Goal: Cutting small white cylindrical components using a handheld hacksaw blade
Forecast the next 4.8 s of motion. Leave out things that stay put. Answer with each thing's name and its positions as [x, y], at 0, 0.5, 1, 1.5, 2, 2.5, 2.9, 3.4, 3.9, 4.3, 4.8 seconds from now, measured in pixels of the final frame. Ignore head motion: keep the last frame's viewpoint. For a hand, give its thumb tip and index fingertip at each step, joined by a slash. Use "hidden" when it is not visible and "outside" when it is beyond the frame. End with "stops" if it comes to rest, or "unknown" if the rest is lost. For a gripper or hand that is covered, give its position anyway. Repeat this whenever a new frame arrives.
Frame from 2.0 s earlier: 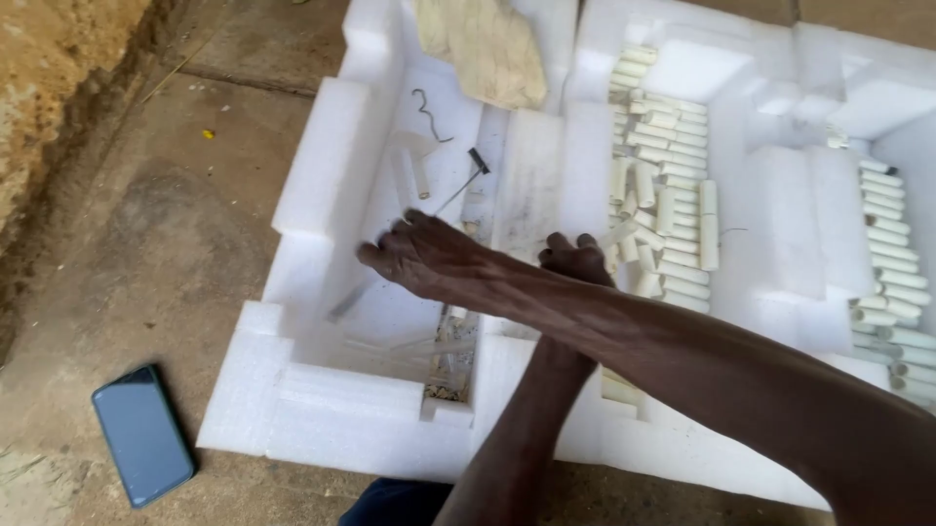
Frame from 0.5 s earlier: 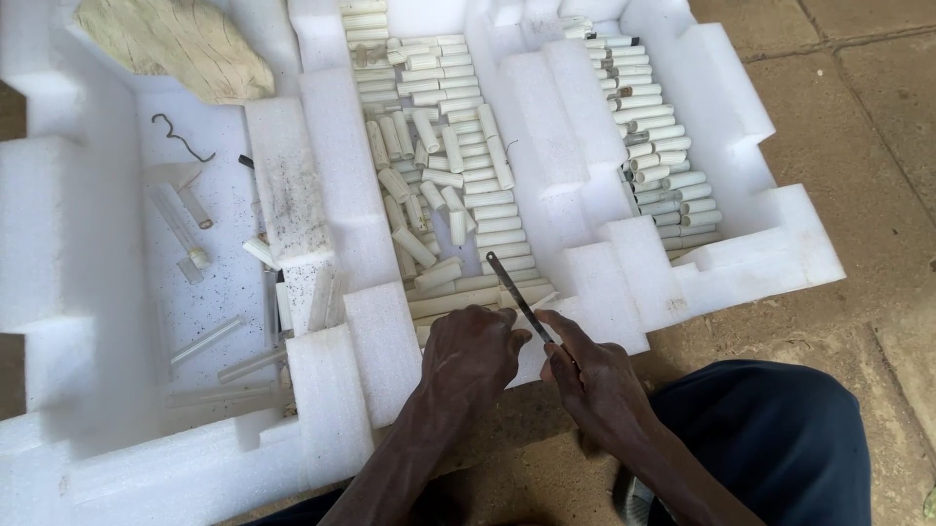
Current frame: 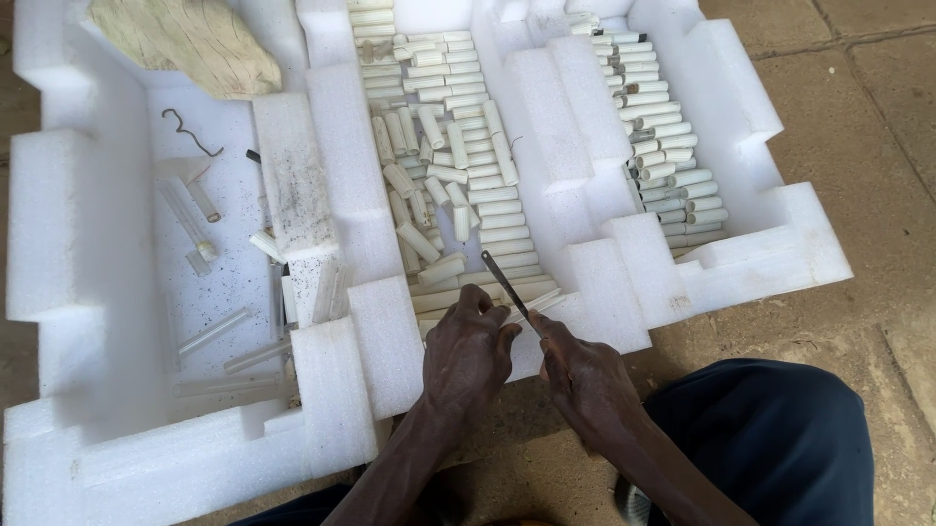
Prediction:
hacksaw blade: [521, 307] [516, 297] [517, 302] [503, 285] [512, 302] [524, 331] [522, 322] [507, 293] [520, 325] [522, 332] [512, 308]
left hand: [516, 327]/[503, 314] [516, 326]/[501, 325] [513, 322]/[497, 327] [516, 328]/[503, 330] [509, 326]/[499, 327] [506, 327]/[499, 325] [506, 326]/[499, 326] [504, 326]/[495, 333] [508, 326]/[500, 321] [510, 324]/[500, 318] [506, 322]/[495, 330]
right hand: [545, 353]/[532, 311] [540, 352]/[528, 315] [537, 352]/[526, 316] [531, 349]/[519, 315] [536, 366]/[526, 324] [541, 382]/[533, 338] [541, 380]/[532, 334] [532, 367]/[523, 319] [539, 380]/[525, 337] [542, 389]/[528, 343] [534, 366]/[522, 320]

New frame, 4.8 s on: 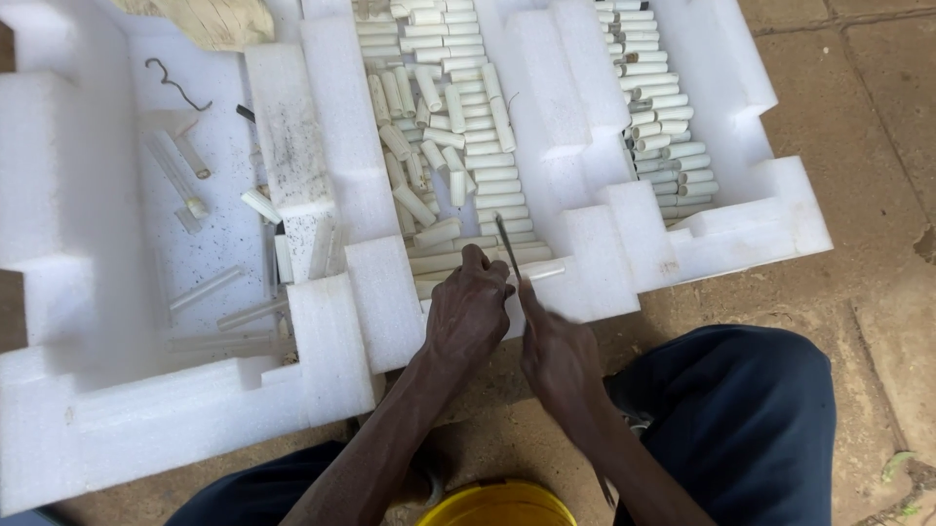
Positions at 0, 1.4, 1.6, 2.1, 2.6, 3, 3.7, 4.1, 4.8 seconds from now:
hacksaw blade: [515, 267] [528, 277] [520, 266] [525, 290] [523, 263] [522, 273] [513, 247] [533, 265] [518, 270]
left hand: [508, 282]/[496, 290] [509, 285]/[499, 284] [513, 284]/[502, 282] [514, 283]/[501, 282] [514, 280]/[501, 275] [511, 277]/[494, 274] [509, 284]/[503, 274] [507, 282]/[501, 263] [494, 288]/[494, 285]
right hand: [534, 324]/[525, 279] [535, 328]/[528, 286] [537, 331]/[526, 286] [539, 340]/[527, 295] [541, 322]/[528, 280] [547, 334]/[541, 286] [543, 327]/[528, 272] [558, 331]/[543, 280] [547, 335]/[528, 285]

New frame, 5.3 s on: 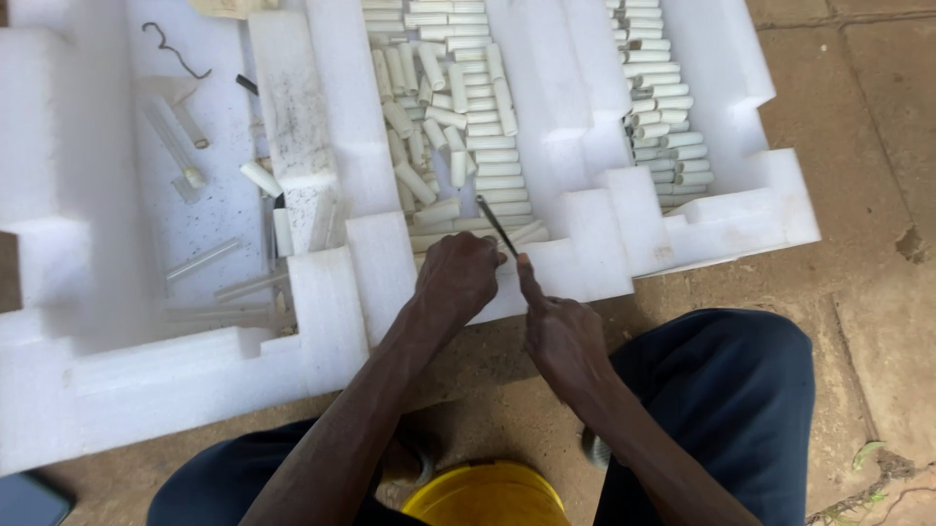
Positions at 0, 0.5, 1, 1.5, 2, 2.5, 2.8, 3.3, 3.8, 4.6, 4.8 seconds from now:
hacksaw blade: [510, 245] [515, 260] [517, 252] [510, 259] [509, 240] [515, 257] [511, 240] [504, 236] [513, 240] [655, 375] [723, 434]
clear tube: [510, 238] [521, 255] [523, 248] [510, 251] [525, 252] [519, 247] [524, 249] [521, 252] [530, 255] [522, 245] [526, 240]
left hand: [491, 267]/[489, 275] [497, 266]/[496, 260] [495, 265]/[492, 272] [494, 261]/[490, 267] [494, 270]/[493, 268] [492, 266]/[492, 257] [494, 271]/[492, 265] [496, 272]/[490, 273] [495, 277]/[490, 279] [507, 262]/[499, 253] [516, 259]/[504, 250]
right hand: [541, 319]/[525, 269] [547, 328]/[527, 280] [537, 317]/[523, 268] [542, 322]/[528, 268] [532, 316]/[519, 266] [535, 325]/[524, 274] [531, 315]/[517, 262] [530, 302]/[517, 252] [533, 312]/[518, 263] [646, 327]/[622, 288] [693, 372]/[637, 334]

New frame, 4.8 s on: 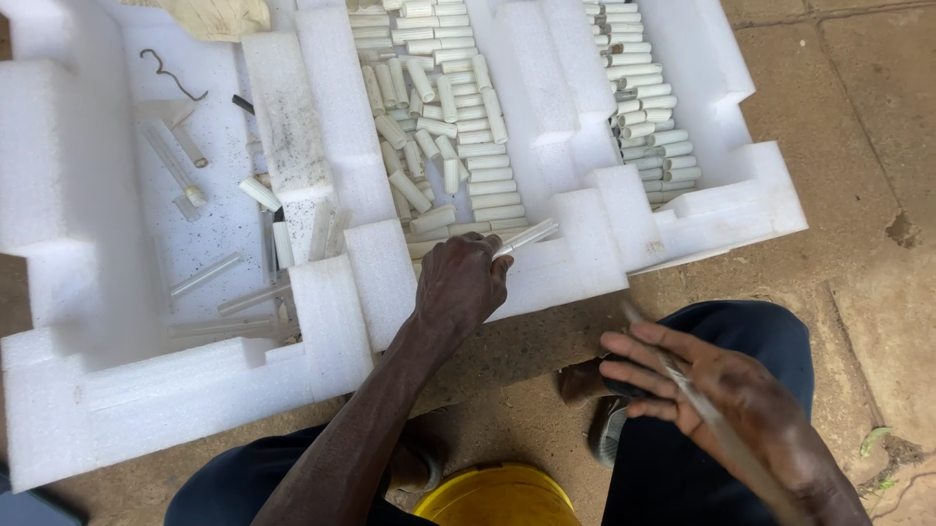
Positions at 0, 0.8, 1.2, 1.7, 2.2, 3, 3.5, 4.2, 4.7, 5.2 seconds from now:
hacksaw blade: [712, 416] [559, 265] [517, 252] [522, 260] [521, 260] [527, 277] [518, 258] [526, 263] [541, 264] [508, 242]
left hand: [509, 260]/[497, 252] [516, 264]/[498, 265] [504, 262]/[500, 256] [506, 263]/[490, 263] [496, 272]/[490, 269] [493, 270]/[488, 271] [496, 270]/[488, 278] [495, 269]/[490, 279] [493, 270]/[488, 278] [494, 271]/[489, 264]
right hand: [680, 357]/[627, 325] [579, 330]/[575, 277] [546, 313]/[533, 265] [555, 330]/[535, 280] [560, 332]/[538, 282] [569, 352]/[546, 286] [560, 329]/[536, 274] [572, 340]/[550, 287] [570, 350]/[551, 280] [558, 318]/[538, 267]

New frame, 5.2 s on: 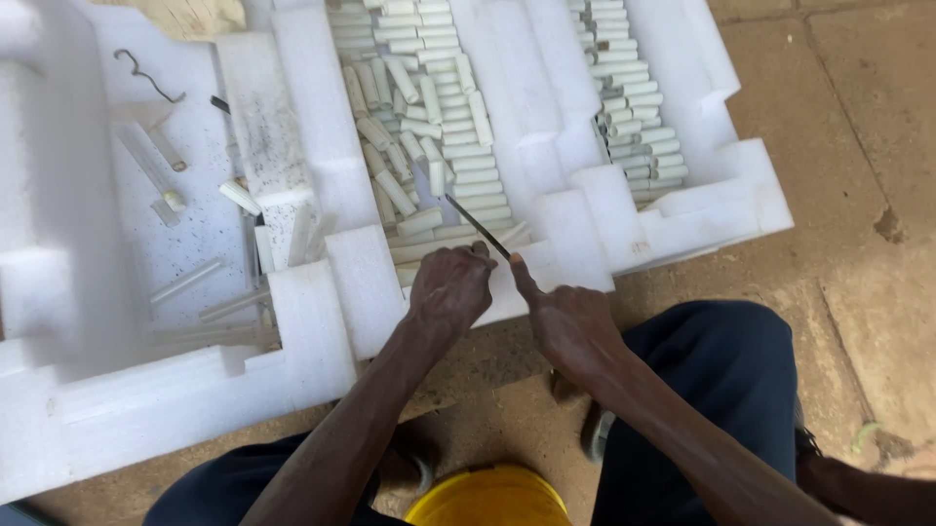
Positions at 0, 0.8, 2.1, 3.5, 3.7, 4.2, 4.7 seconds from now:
hacksaw blade: [496, 244] [600, 280] [512, 251] [488, 242] [503, 259] [482, 237] [502, 272]
left hand: [483, 274]/[478, 266] [489, 261]/[478, 260] [496, 266]/[479, 257] [474, 276]/[471, 279] [475, 276]/[472, 281] [473, 274]/[471, 288] [474, 271]/[469, 276]
right hand: [547, 320]/[527, 269] [619, 340]/[606, 283] [535, 302]/[521, 256] [525, 319]/[506, 265] [540, 334]/[517, 274] [520, 311]/[502, 258] [552, 341]/[527, 285]

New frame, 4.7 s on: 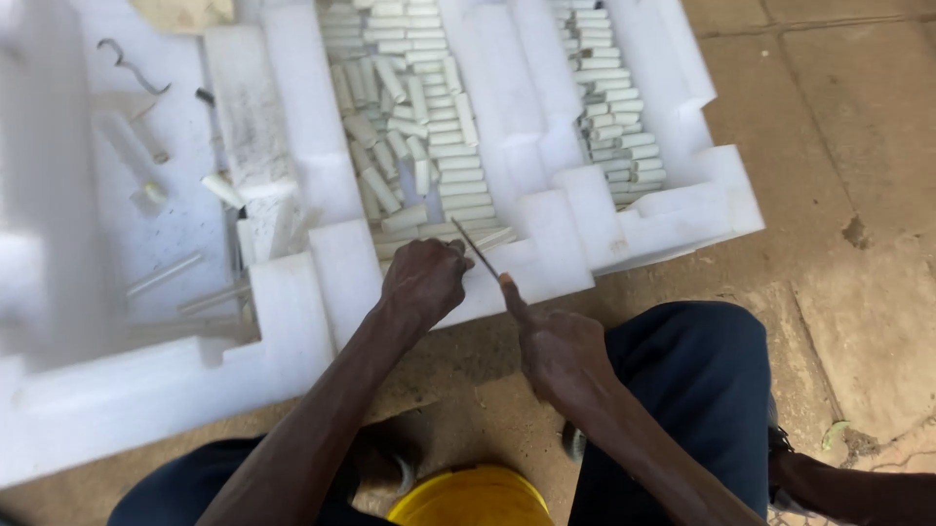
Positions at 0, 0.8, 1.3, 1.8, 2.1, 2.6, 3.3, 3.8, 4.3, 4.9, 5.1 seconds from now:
hacksaw blade: [487, 263] [495, 278] [474, 232] [490, 256] [502, 277] [510, 276] [483, 244] [470, 225] [485, 253] stops
right hand: [535, 332]/[512, 277] [537, 333]/[514, 283] [506, 307]/[489, 259] [540, 342]/[510, 278] [527, 335]/[510, 284] [549, 357]/[528, 288] [508, 298]/[497, 259] [504, 295]/[490, 248] [512, 308]/[500, 263] [520, 317]/[503, 269] [529, 326]/[508, 271]

